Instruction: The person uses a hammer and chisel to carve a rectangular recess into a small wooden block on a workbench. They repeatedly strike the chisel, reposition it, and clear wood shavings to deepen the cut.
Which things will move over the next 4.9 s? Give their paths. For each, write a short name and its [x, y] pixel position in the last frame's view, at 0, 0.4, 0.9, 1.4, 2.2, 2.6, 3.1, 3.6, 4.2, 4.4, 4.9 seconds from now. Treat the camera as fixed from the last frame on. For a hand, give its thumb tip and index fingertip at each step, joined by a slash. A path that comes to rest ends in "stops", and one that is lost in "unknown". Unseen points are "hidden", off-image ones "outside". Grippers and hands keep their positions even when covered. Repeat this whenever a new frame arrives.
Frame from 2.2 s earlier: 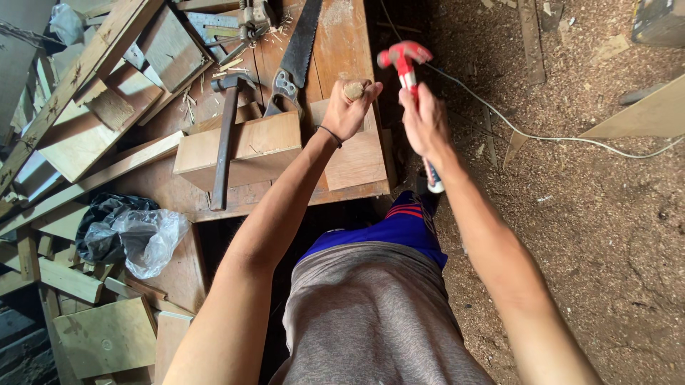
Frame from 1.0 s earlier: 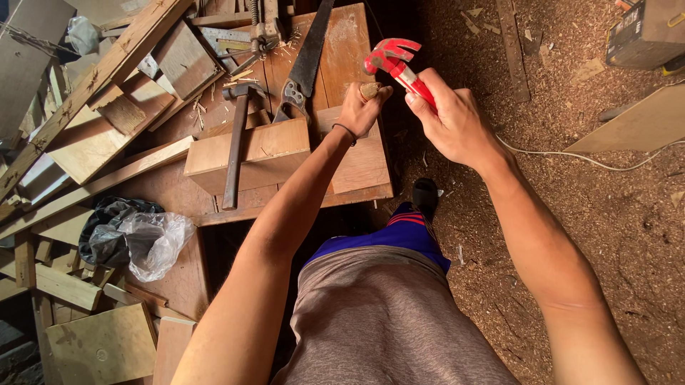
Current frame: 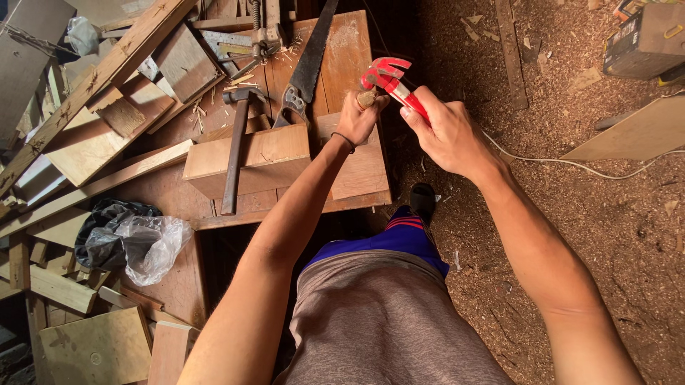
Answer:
red claw hammer: [408, 99] [426, 64] [529, 55] [389, 120] [410, 97] [405, 113] [415, 94] [420, 101] [581, 46] [413, 112] [482, 52]
wooden-handled chisel: [365, 99] [366, 102] [367, 108] [363, 110] [366, 110] [367, 111] [365, 109] [364, 116] [368, 115] [370, 114] [367, 108]
left hand: [385, 97]/[377, 109] [386, 97]/[369, 116] [385, 103]/[369, 121] [382, 105]/[380, 114] [384, 105]/[373, 119] [381, 106]/[368, 123] [382, 108]/[371, 122] [383, 109]/[372, 125] [385, 112]/[370, 128] [387, 112]/[375, 128] [382, 107]/[368, 123]
right hand: [403, 109]/[414, 113] [429, 80]/[431, 80] [484, 62]/[481, 50] [396, 133]/[405, 127] [422, 121]/[428, 125] [411, 118]/[417, 115] [417, 116]/[429, 114] [428, 123]/[438, 125] [530, 80]/[525, 70] [428, 115]/[430, 107] [465, 81]/[473, 86]

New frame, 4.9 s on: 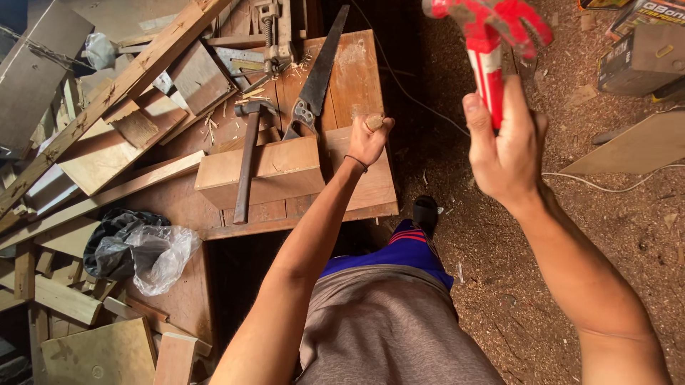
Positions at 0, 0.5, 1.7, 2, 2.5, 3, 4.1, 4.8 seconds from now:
red claw hammer: [488, 75] [516, 67] [464, 99] [414, 179] [410, 175] [420, 149] [414, 157] [392, 165]
wooden-handled chisel: [374, 123] [371, 124] [368, 122] [360, 114] [369, 116] [351, 115] [341, 129] [332, 136]
left hand: [388, 122]/[375, 137] [386, 121]/[373, 136] [383, 118]/[374, 133] [378, 110]/[367, 125] [386, 111]/[379, 126] [370, 106]/[363, 126] [359, 118]/[356, 136] [352, 125]/[346, 142]
right hand: [472, 101]/[479, 105] [477, 102]/[477, 106] [451, 123]/[457, 130] [418, 193]/[421, 196] [413, 186]/[414, 190] [415, 161]/[416, 161] [409, 169]/[405, 178] [393, 175]/[392, 183]

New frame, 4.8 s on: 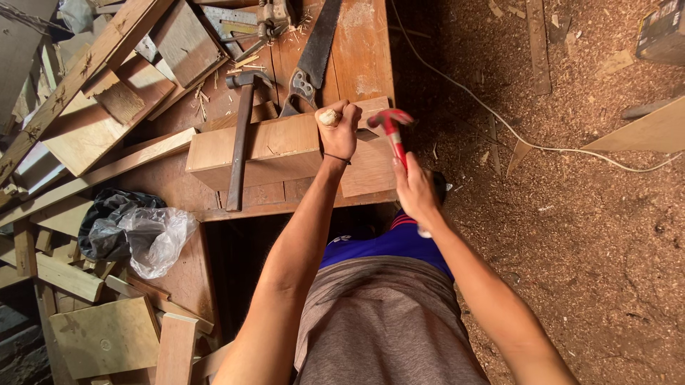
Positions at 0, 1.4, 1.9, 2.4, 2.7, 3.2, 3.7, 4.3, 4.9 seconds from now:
red claw hammer: [398, 148] [414, 133] [419, 145] [411, 141] [401, 146] [411, 144] [408, 143] [404, 147] [405, 148]
wooden-handled chisel: [332, 118] [330, 118] [382, 122] [355, 105] [353, 108] [347, 109] [345, 105] [340, 109] [351, 117]
left hand: [354, 104]/[347, 124] [351, 102]/[347, 122] [400, 109]/[385, 127] [375, 96]/[369, 114] [372, 99]/[370, 117] [367, 98]/[366, 116] [365, 97]/[366, 114] [360, 95]/[359, 114] [370, 103]/[367, 120]
right hand: [399, 159]/[397, 167] [411, 144]/[412, 150] [416, 157]/[416, 161] [409, 156]/[413, 165] [402, 160]/[406, 166] [407, 159]/[410, 157] [407, 159]/[413, 160] [411, 152]/[409, 157] [408, 156]/[406, 165]

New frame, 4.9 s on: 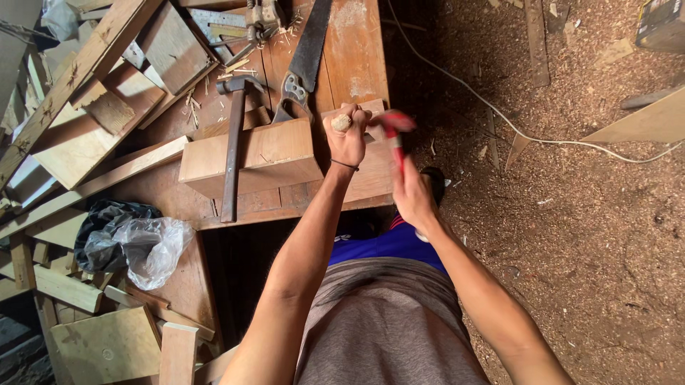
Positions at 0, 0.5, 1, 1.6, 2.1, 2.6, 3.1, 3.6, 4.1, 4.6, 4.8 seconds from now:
red claw hammer: [398, 152] [414, 143] [402, 153] [397, 154] [427, 139] [398, 151] [421, 142] [415, 146] [408, 152] [415, 151] [402, 153]
wooden-handled chisel: [341, 123] [341, 119] [330, 124] [324, 125] [330, 127] [331, 128] [336, 126] [348, 128] [349, 118] [333, 118] [336, 113]

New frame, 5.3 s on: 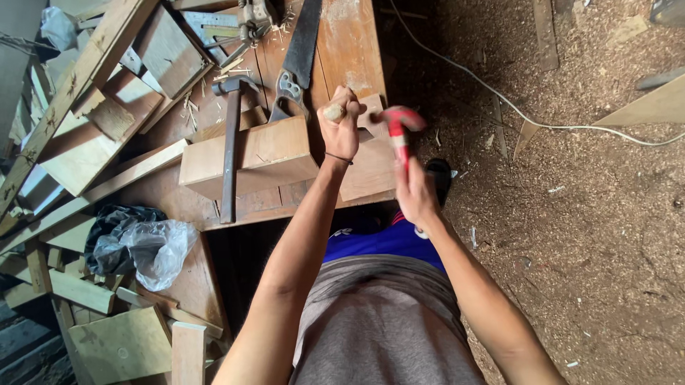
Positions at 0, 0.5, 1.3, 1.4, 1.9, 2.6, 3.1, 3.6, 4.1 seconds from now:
red claw hammer: [400, 148] [425, 141] [413, 144] [421, 141] [417, 146] [418, 146] [425, 142] [399, 149] [393, 158]
wooden-handled chisel: [335, 112] [344, 115] [347, 110] [351, 111] [350, 111] [356, 114] [365, 119] [343, 112] [341, 109]
small flat wooden block: [361, 148] [363, 149] [361, 149] [362, 149] [363, 148] [365, 148] [365, 152] [360, 160] [356, 166]
left hand: [357, 103]/[352, 116] [366, 105]/[362, 116] [370, 105]/[364, 115] [369, 106]/[364, 115] [372, 104]/[366, 116] [374, 109]/[363, 118] [380, 114]/[368, 126] [347, 101]/[349, 121] [343, 95]/[340, 116]
right hand: [398, 164]/[400, 172] [417, 158]/[412, 171] [411, 159]/[406, 171] [411, 156]/[405, 170] [415, 161]/[409, 177] [411, 160]/[404, 176] [421, 158]/[416, 166] [400, 169]/[398, 171] [398, 173]/[400, 162]

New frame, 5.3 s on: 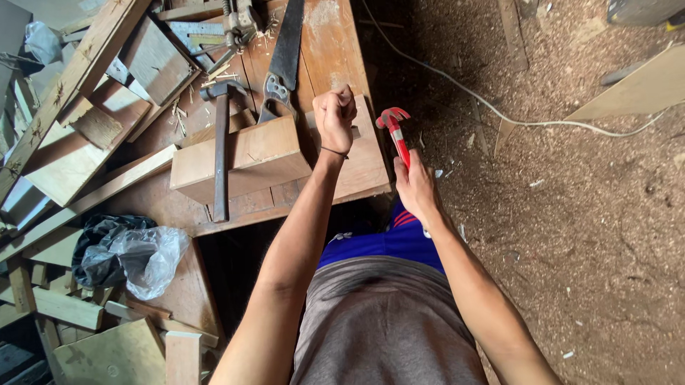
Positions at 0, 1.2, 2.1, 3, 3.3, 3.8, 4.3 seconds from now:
red claw hammer: [400, 144] [399, 133] [397, 132] [397, 135] [399, 140] [395, 148] [444, 120]
small flat wooden block: [351, 147] [359, 153] [357, 153] [358, 157] stops
left hand: [342, 97]/[340, 115] [343, 89]/[349, 104] [347, 88]/[359, 95] [352, 92]/[363, 100] stops
right hand: [399, 163]/[402, 159] [405, 168]/[405, 173] [407, 169]/[407, 172] [407, 170]/[407, 174] [410, 172]/[409, 174] [407, 173]/[406, 172] [431, 134]/[427, 132]

